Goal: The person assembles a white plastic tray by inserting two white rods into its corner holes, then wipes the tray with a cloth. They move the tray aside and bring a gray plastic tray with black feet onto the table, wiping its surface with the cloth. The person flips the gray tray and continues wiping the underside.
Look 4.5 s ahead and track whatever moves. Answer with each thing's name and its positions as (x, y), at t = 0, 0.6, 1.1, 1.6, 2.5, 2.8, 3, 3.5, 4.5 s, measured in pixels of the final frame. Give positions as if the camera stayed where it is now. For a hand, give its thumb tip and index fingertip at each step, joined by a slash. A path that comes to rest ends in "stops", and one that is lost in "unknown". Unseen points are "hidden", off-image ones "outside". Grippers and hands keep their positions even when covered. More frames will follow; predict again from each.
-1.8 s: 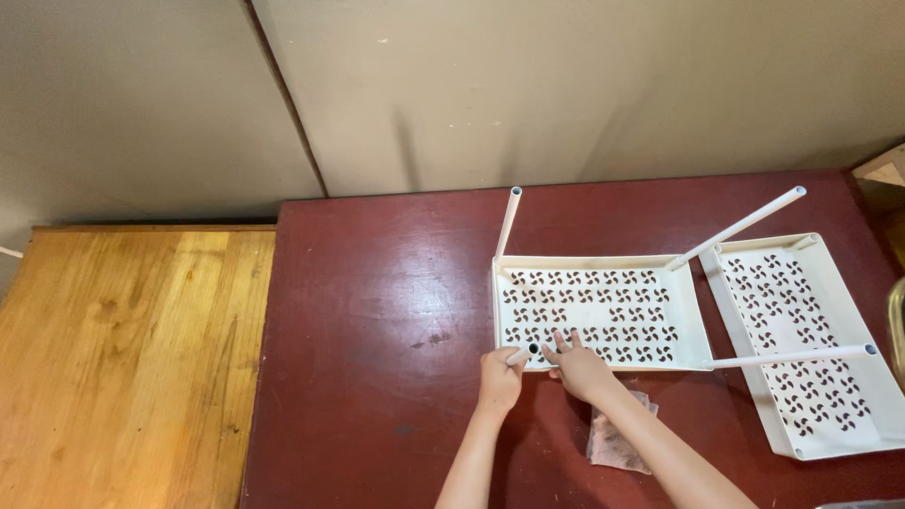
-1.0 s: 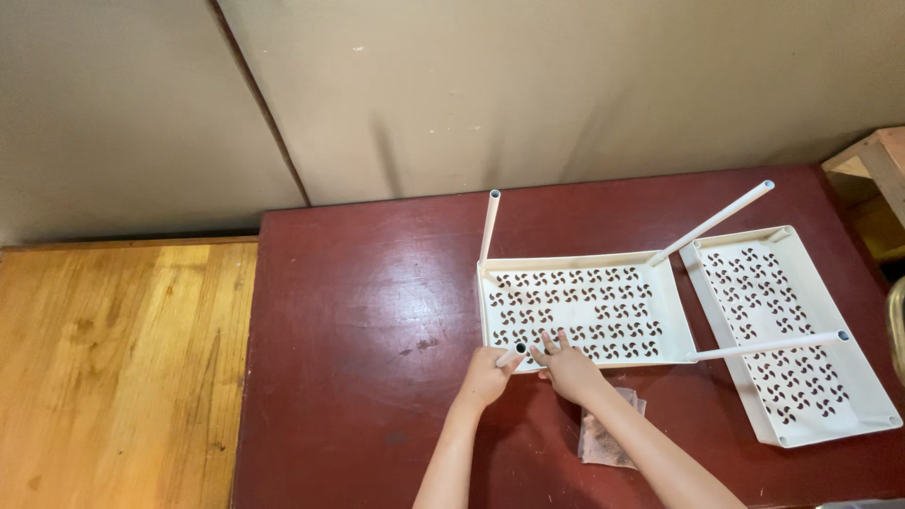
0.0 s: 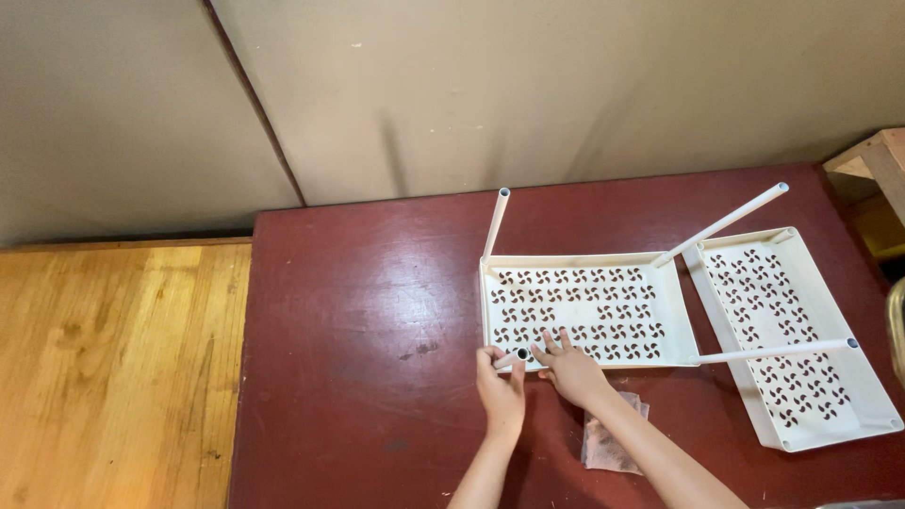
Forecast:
white plastic rod: (509, 359) (505, 362) (507, 308) (655, 341) (831, 312) (833, 325) (868, 336) stops
left hand: (516, 359)/(503, 361) (499, 344)/(504, 354) (514, 341)/(507, 333) (629, 387)/(612, 371) (649, 378)/(632, 367) (660, 384)/(647, 371) (677, 387)/(665, 371) (686, 421)/(680, 367) (760, 388)/(717, 338)
right hand: (541, 373)/(532, 346) (541, 372)/(531, 345) (539, 373)/(530, 352) (625, 353)/(624, 341) (761, 355)/(755, 326) (754, 356)/(766, 319) (699, 374)/(704, 334) (692, 364)/(687, 342) (702, 373)/(685, 341)

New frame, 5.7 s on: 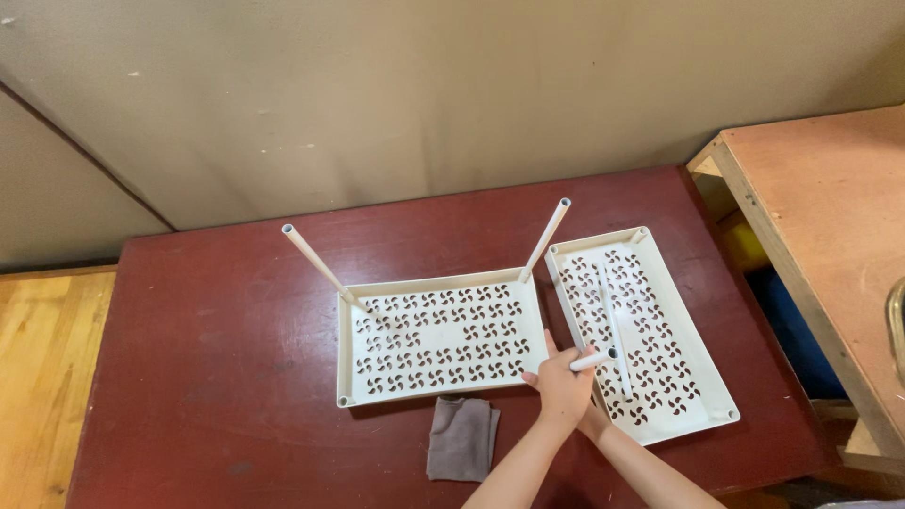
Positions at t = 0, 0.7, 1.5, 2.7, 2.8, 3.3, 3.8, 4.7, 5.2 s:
white plastic rod: (588, 362) (595, 355) (596, 350) (595, 350) (592, 347) (583, 351) (589, 347) (604, 314) (626, 315)
left hand: (592, 352)/(587, 365) (607, 352)/(601, 359) (613, 340)/(610, 351) (626, 352)/(604, 366) (621, 349)/(606, 359) (520, 385)/(514, 367) (501, 381)/(488, 385) (502, 382)/(491, 379) (515, 388)/(502, 391)
right hand: (522, 382)/(548, 336) (529, 374)/(553, 330) (530, 375)/(551, 324) (527, 379)/(549, 329) (526, 379)/(548, 329) (555, 403)/(551, 395) (554, 377)/(555, 362) (598, 319)/(594, 296) (619, 315)/(618, 282)

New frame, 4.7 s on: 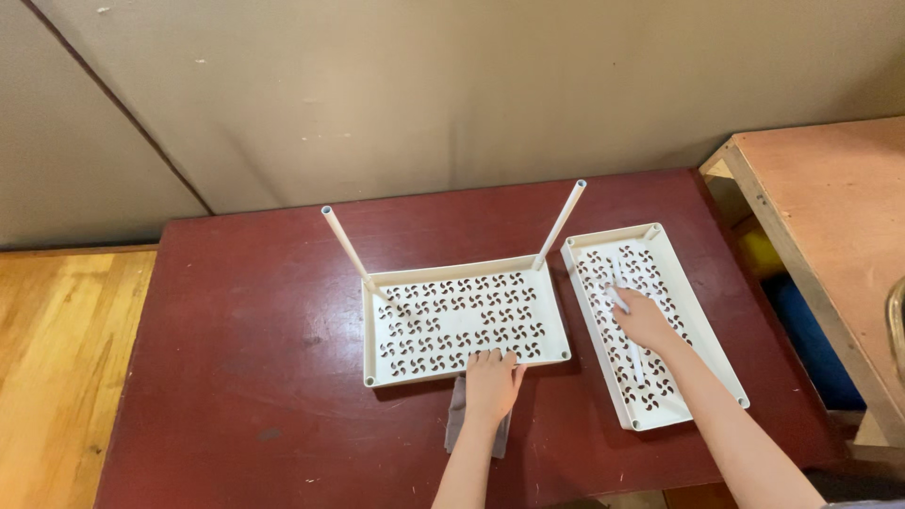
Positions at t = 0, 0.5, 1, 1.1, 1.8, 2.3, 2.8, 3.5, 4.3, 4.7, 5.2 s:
white plastic rod: (621, 303) (642, 305) (661, 320) (664, 320) (680, 320) stops
white plastic rod: (560, 223) (560, 223) (560, 223) (560, 223) (587, 228) (593, 228) (595, 230) (598, 233) (612, 228) (655, 271) (639, 317)
left hand: (523, 364)/(511, 362) (535, 370)/(522, 373) (536, 379)/(522, 379) (535, 381)/(523, 380) (500, 390)/(474, 383) stops
right hand: (615, 307)/(611, 285) (634, 305)/(635, 274) (616, 293)/(609, 279) (589, 283)/(586, 275) (563, 279)/(565, 269) (564, 274)/(566, 264) (571, 269)/(573, 267) (567, 275)/(568, 269) (574, 272)/(575, 274) (567, 281)/(578, 265) (619, 270)/(621, 247)

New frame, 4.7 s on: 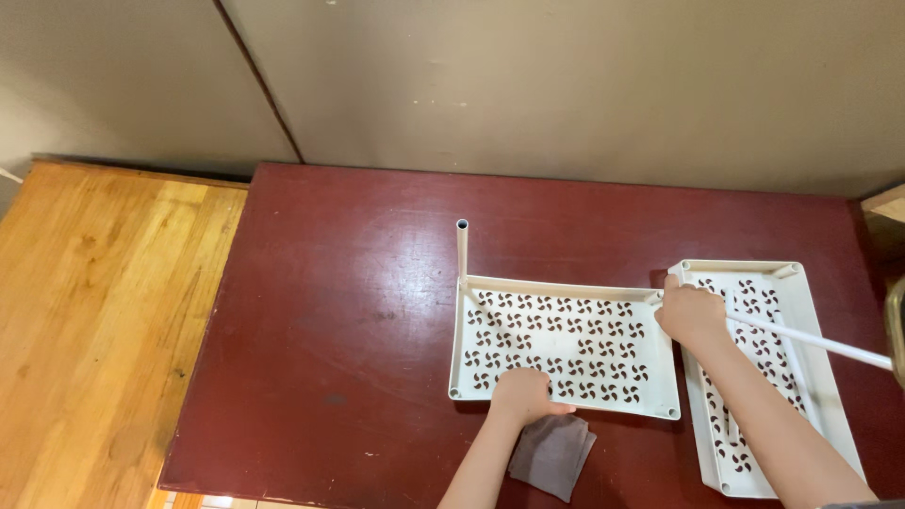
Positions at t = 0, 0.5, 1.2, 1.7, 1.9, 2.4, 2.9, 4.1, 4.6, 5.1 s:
white plastic rod: (792, 334) (750, 375) (751, 393) (768, 384) (779, 397) stops
left hand: (572, 414)/(539, 400) (572, 412)/(543, 399) (570, 411)/(537, 398) (575, 418)/(538, 404) (565, 381)/(544, 381) (483, 275)/(441, 243) (456, 271)/(462, 259) (472, 248)/(472, 259) (479, 239)/(461, 243) (493, 220)/(465, 246)
right hand: (665, 311)/(681, 296) (732, 314)/(741, 287) (749, 353)/(756, 319) (705, 334)/(727, 308) (607, 345)/(619, 313) (524, 393)/(533, 346) (525, 398)/(525, 349) stops

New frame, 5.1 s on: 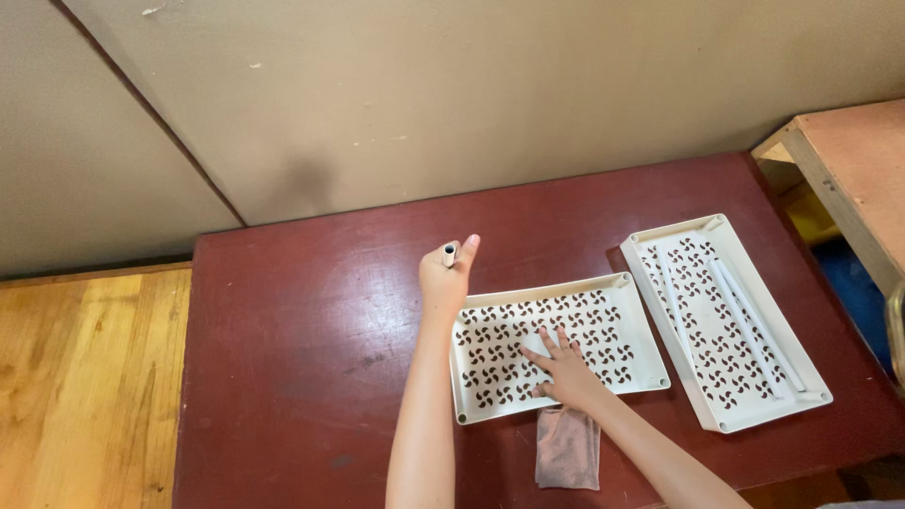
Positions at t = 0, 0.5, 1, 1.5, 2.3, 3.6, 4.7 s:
white plastic rod: (745, 331) (745, 331) (745, 331) (745, 331) (745, 331) (745, 331) (735, 307)
white plastic rod: (448, 264) (445, 267) (448, 270) (441, 263) (454, 248) (685, 284) (701, 298)
left hand: (472, 238)/(450, 269) (465, 247)/(444, 260) (462, 243)/(451, 260) (468, 241)/(433, 225) (463, 238)/(470, 230) (639, 391)/(633, 367) (639, 399)/(638, 376)
right hand: (533, 396)/(520, 349) (533, 394)/(520, 348) (534, 396)/(520, 350) (532, 397)/(519, 349) (532, 395)/(520, 349) (702, 340)/(698, 330) (711, 338)/(743, 307)

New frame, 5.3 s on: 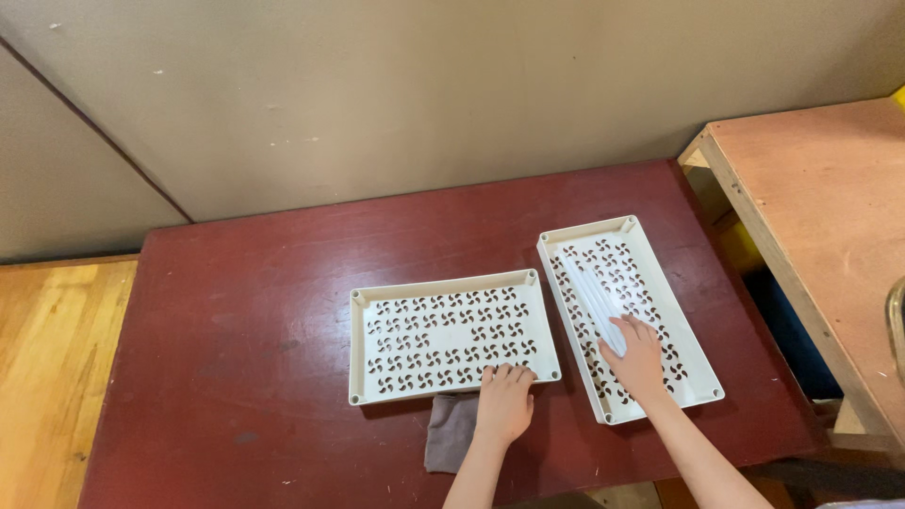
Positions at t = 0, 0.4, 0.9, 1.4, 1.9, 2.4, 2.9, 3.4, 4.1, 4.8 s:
white plastic rod: (595, 312) (584, 328) (584, 328) hidden hidden hidden hidden hidden hidden hidden
white plastic rod: (602, 314) (593, 330) (593, 330) hidden hidden hidden hidden hidden hidden hidden
white perforated plastic tray: (452, 336) (453, 338) (455, 332) (498, 336) (573, 316) (622, 314) stops
left hand: (531, 398)/(533, 376) (411, 367)/(363, 360) (371, 382)/(346, 368) (400, 338)/(369, 318) (536, 328)/(484, 294) (578, 302)/(548, 278) (572, 322)/(549, 285) stops
right hand: (600, 344)/(612, 319) (551, 348)/(552, 314) (549, 324)/(566, 295) (606, 317)/(597, 304) (674, 334)/(666, 328) (687, 339)/(676, 323) (684, 331)/(683, 311) (682, 331)/(688, 306) (681, 332)/(675, 304) (675, 332)/(671, 307)

